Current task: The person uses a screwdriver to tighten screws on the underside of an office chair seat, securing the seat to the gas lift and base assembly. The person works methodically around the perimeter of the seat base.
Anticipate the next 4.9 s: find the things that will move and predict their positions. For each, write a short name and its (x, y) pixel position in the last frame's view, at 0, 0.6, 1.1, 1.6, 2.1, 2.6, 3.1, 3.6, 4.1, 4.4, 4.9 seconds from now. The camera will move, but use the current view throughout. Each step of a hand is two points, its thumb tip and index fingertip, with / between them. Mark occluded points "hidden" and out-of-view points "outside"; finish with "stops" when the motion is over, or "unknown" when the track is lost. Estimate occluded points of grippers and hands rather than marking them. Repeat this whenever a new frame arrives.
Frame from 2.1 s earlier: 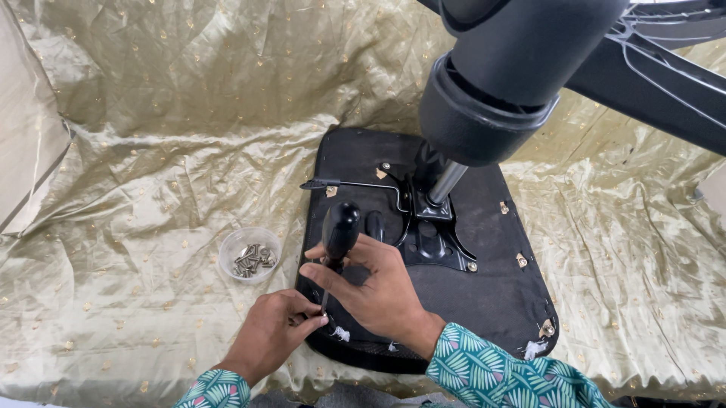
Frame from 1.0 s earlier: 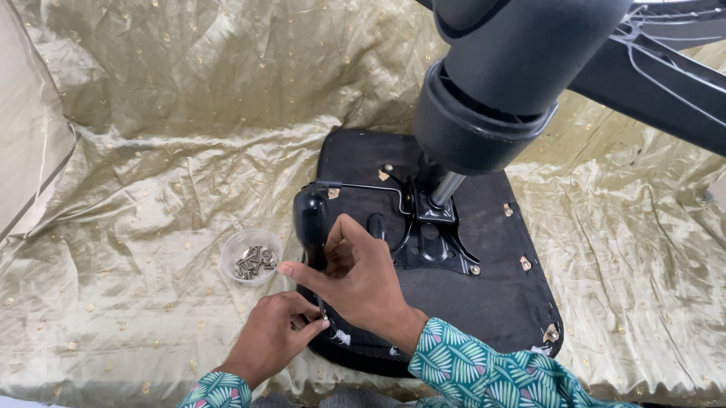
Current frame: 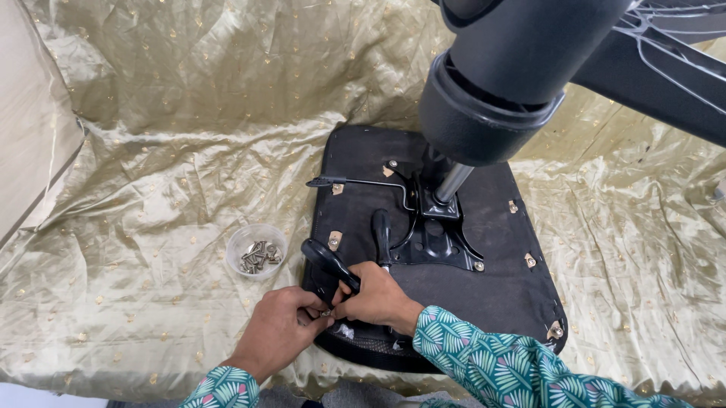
black-handled screwdriver: (347, 279) (347, 278) (350, 228) (371, 234) (348, 243) (327, 243) (341, 242) (334, 241) (338, 227) (355, 224) (352, 233)
right hand: (335, 317)/(355, 299) (332, 305)/(351, 299) (334, 229)/(333, 241) (359, 238)/(349, 244) (330, 255)/(326, 248) (315, 266)/(312, 262) (306, 269)/(328, 258) (310, 265)/(321, 253) (313, 232)/(320, 234) (339, 226)/(336, 228) (330, 237)/(334, 241)

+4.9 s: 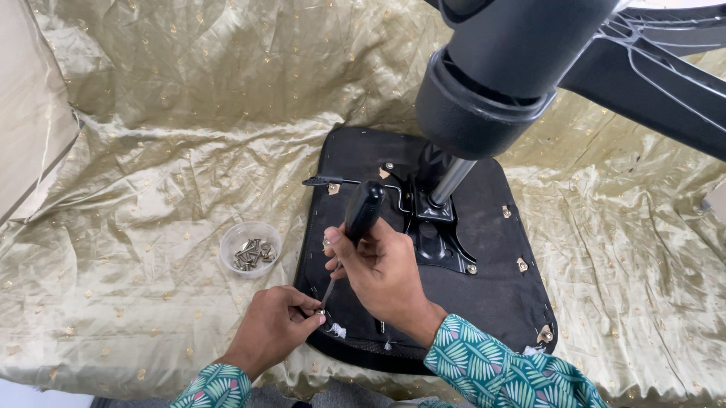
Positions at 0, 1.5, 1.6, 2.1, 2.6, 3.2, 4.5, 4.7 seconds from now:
black-handled screwdriver: (353, 233) (355, 257) (345, 252) (323, 248) (364, 234) (345, 289) (351, 234) (349, 239)
right hand: (331, 237)/(335, 241) (324, 278)/(349, 273) (315, 274)/(337, 264) (303, 271)/(310, 251) (326, 232)/(345, 249) (336, 314)/(351, 307) (330, 240)/(328, 239) (328, 248)/(324, 246)

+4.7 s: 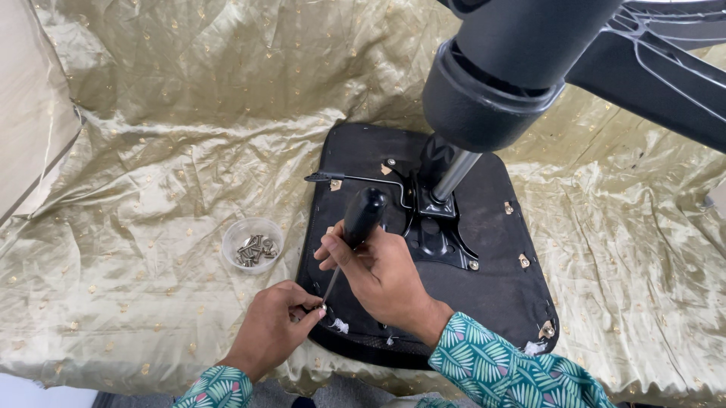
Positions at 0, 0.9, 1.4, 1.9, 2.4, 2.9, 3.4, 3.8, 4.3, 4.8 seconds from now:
black-handled screwdriver: (352, 236) (335, 249) (340, 252) (434, 227) (527, 230) (590, 246) (597, 234) (590, 233) (578, 223) (571, 220)
silver screw: (323, 306) (323, 307) (328, 305) (351, 315) (376, 326) stops
left hand: (322, 313)/(321, 302) (322, 316)/(321, 304) (326, 313)/(325, 304) (371, 304)/(369, 298) (452, 300)/(446, 296) (503, 301)/(495, 293) (510, 284)/(503, 272) (495, 275)/(493, 270) (503, 279)/(498, 273) (504, 281)/(498, 273)
right hand: (330, 244)/(326, 243) (305, 270)/(312, 264) (305, 266)/(331, 273) (406, 222)/(406, 230) (507, 226)/(499, 232) (575, 242)/(562, 244) (586, 233)/(580, 216) (581, 234)/(586, 215) (561, 231)/(569, 215) (549, 223)/(556, 219)

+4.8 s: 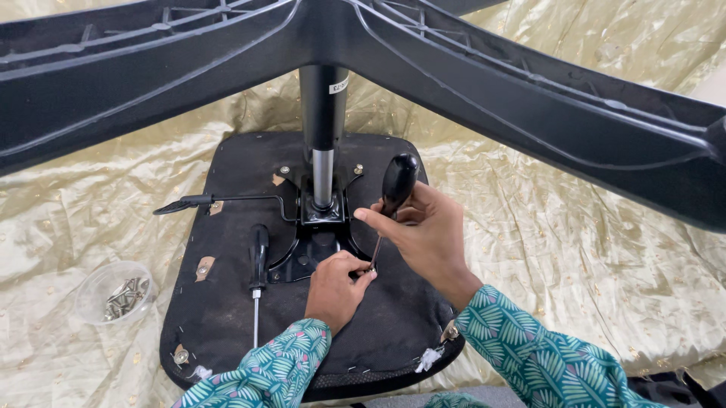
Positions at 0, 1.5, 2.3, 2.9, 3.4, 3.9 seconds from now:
black-handled screwdriver: (390, 205) (388, 198) (401, 249) (406, 253) stops
right hand: (365, 211)/(379, 206) (377, 206)/(375, 197) (383, 253)/(391, 251) (379, 266)/(395, 253) stops

